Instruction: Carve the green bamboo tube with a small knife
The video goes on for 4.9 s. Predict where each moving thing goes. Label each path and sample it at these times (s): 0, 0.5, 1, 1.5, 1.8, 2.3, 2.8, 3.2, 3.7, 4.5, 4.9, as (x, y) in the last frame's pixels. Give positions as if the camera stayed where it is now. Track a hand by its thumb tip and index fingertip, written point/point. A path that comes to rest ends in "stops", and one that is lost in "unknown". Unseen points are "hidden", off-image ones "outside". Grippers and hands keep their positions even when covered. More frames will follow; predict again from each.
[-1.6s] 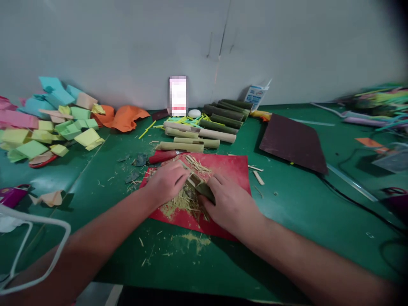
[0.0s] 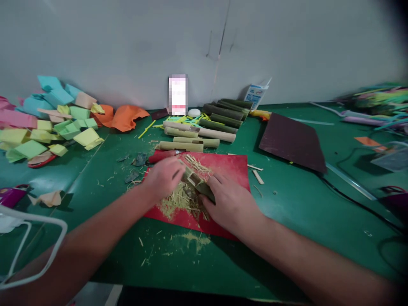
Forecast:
small dark piece of sandpaper: hidden hidden (167, 168) (174, 156) (174, 157) (169, 166) (172, 167) (168, 165) (171, 166) (164, 164) (167, 166)
left hand: (185, 169)/(184, 174) (185, 171)/(186, 173) (181, 167)/(182, 170) (173, 153)/(175, 162) (173, 154)/(174, 164) (178, 163)/(182, 160) (184, 166)/(184, 170) (181, 165)/(182, 167) (184, 165)/(183, 170) (174, 162)/(177, 159) (176, 165)/(179, 161)

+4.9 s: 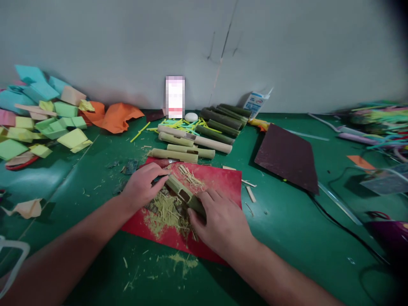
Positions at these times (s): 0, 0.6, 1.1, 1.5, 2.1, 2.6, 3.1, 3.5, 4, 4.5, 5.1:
small dark piece of sandpaper: (157, 179) (169, 194) (165, 186) (162, 183) (165, 185) (169, 192) (168, 196) (165, 186) (168, 195) (169, 198) (159, 177)
left hand: (167, 178)/(170, 174) (179, 186)/(180, 187) (176, 181)/(177, 185) (174, 180)/(174, 183) (175, 182)/(175, 184) (177, 183)/(175, 187) (176, 185)/(175, 189) (175, 183)/(173, 187) (175, 185)/(174, 188) (175, 186)/(173, 189) (172, 182)/(171, 186)

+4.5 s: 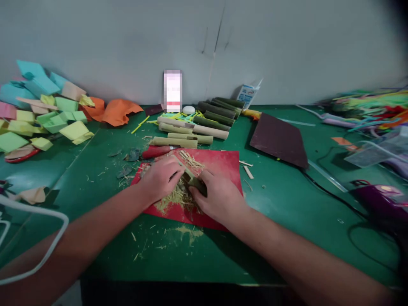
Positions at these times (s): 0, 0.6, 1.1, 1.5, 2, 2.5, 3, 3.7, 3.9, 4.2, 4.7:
small dark piece of sandpaper: (173, 176) (163, 156) (164, 161) (170, 171) (171, 175) (160, 163) (160, 157) (174, 166) (175, 166) stops
left hand: (179, 163)/(177, 168) (177, 160)/(175, 165) (179, 164)/(177, 169) (179, 165)/(177, 170) (178, 164)/(178, 169) (173, 160)/(175, 161) (171, 156)/(173, 154) (184, 171)/(180, 158) (183, 169)/(181, 159) stops

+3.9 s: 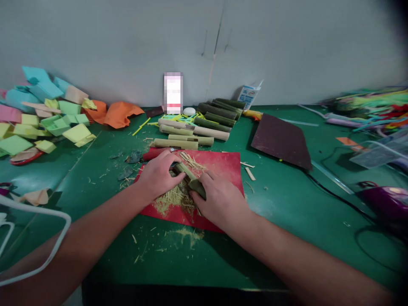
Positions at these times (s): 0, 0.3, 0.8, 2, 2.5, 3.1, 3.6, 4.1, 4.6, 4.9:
green bamboo tube with rectangular slot: (191, 178) (190, 179) (190, 180) (191, 179) (191, 178) (193, 180) (192, 157) (201, 156) (223, 141) (227, 139)
small dark piece of sandpaper: (175, 169) (176, 171) (176, 171) (169, 169) (167, 165) (168, 167) (160, 160) (172, 169) (173, 165) (173, 165)
left hand: (183, 172)/(181, 162) (181, 172)/(181, 162) (180, 172)/(181, 163) (178, 167)/(180, 168) (179, 166)/(179, 170) (175, 164)/(177, 164) (171, 157)/(174, 154) (189, 169)/(188, 161) (185, 169)/(187, 158) (184, 167)/(187, 158)
right hand: (195, 190)/(200, 187) (194, 190)/(199, 188) (193, 191)/(198, 189) (196, 189)/(201, 188) (196, 190)/(201, 187) (198, 191)/(206, 189) (197, 179)/(199, 175) (197, 176)/(199, 169) (209, 164)/(214, 154) (212, 163)/(216, 153)

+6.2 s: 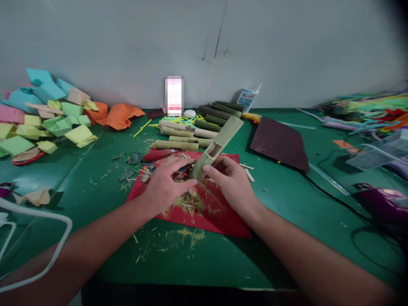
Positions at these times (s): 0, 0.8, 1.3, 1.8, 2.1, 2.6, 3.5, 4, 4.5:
green bamboo tube with rectangular slot: (215, 150) (200, 165) (190, 176) (186, 185) stops
small dark piece of sandpaper: (183, 169) (172, 164) (159, 169) (165, 185) (170, 188) (172, 190) hidden hidden hidden
left hand: (196, 179)/(195, 159) (185, 175)/(185, 156) (170, 172)/(172, 165) (175, 184)/(181, 180) (179, 187)/(184, 182) (181, 189)/(186, 186) (183, 187)/(189, 186) (182, 186)/(187, 188) (184, 189)/(188, 191)
right hand: (204, 166)/(205, 164) (216, 164)/(213, 151) (209, 179)/(206, 171) (202, 186)/(194, 177) (201, 188)/(192, 179) (199, 190)/(192, 181) stops

